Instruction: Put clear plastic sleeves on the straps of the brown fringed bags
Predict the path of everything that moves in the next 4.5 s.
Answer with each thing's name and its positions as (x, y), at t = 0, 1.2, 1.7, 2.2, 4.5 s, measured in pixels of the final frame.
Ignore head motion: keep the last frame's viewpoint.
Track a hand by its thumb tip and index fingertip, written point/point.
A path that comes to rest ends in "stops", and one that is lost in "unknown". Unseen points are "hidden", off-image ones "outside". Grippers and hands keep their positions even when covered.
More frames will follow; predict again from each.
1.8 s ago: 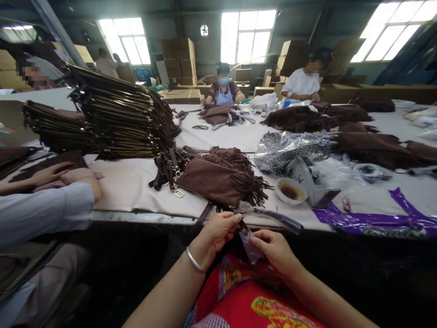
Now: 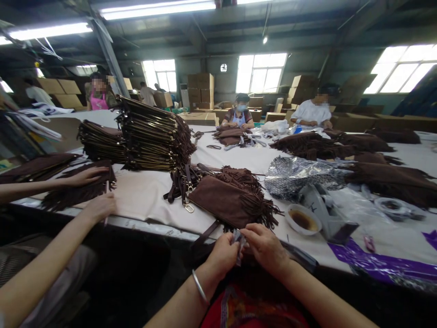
left hand: (241, 246)/(244, 244) (241, 234)/(240, 242) (239, 237)/(239, 245) (237, 237)/(240, 243) unknown
right hand: (250, 239)/(241, 233) (242, 231)/(240, 235) (239, 245)/(239, 239) (241, 234)/(235, 235) (357, 238)/(360, 248)

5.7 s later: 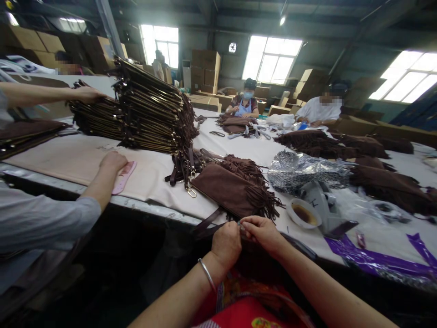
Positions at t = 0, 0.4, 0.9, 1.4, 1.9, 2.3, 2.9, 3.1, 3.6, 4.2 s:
left hand: (236, 229)/(237, 233) (238, 228)/(237, 233) (234, 232)/(236, 234) (232, 234)/(237, 235) (237, 229)/(238, 236) (242, 225)/(242, 234) (242, 230)/(242, 233) (237, 233)/(239, 235) (242, 228)/(243, 239) (245, 224)/(243, 234)
right hand: (243, 224)/(240, 225) (242, 223)/(242, 228) (242, 226)/(245, 233) (238, 224)/(246, 233) (243, 230)/(243, 233) (243, 227)/(244, 234) (243, 229)/(244, 239) (243, 229)/(244, 239) (244, 224)/(246, 235) (249, 228)/(247, 236)

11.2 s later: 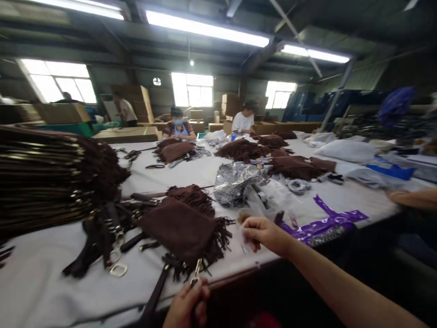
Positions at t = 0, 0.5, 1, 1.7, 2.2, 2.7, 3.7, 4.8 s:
brown fringed bag: (182, 228) (181, 236) (181, 236) (180, 242) (182, 240) (182, 239) (182, 235) (178, 237)
long clear plastic sleeve: (246, 241) (223, 304) (218, 310) (227, 325) outside outside outside (226, 323)
left hand: (203, 279)/(205, 277) (219, 303)/(215, 298) (215, 306)/(211, 294) outside/(211, 324) (211, 306)/(212, 297) (213, 317)/(214, 309) (205, 272)/(207, 271) (198, 278)/(199, 280)
right hand: (242, 231)/(246, 238) (223, 270)/(221, 279) (221, 294)/(218, 308) (225, 319)/outside outside outside (220, 289)/(225, 307) (200, 263)/(206, 279)

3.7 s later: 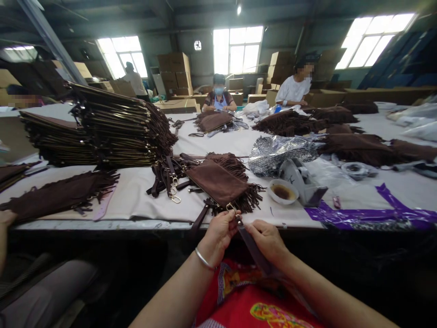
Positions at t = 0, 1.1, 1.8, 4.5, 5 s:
long clear plastic sleeve: (254, 249) (248, 244) (236, 243) hidden hidden
left hand: (235, 212)/(236, 212) (230, 212)/(230, 215) (224, 216)/(229, 215) unknown
right hand: (247, 224)/(249, 237) (231, 206)/(234, 218) (230, 211)/(222, 204) unknown

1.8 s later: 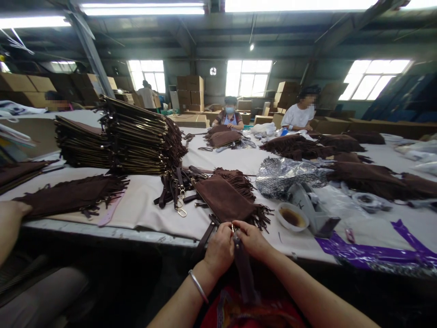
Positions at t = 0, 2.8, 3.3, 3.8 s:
long clear plastic sleeve: (244, 269) hidden hidden (242, 255)

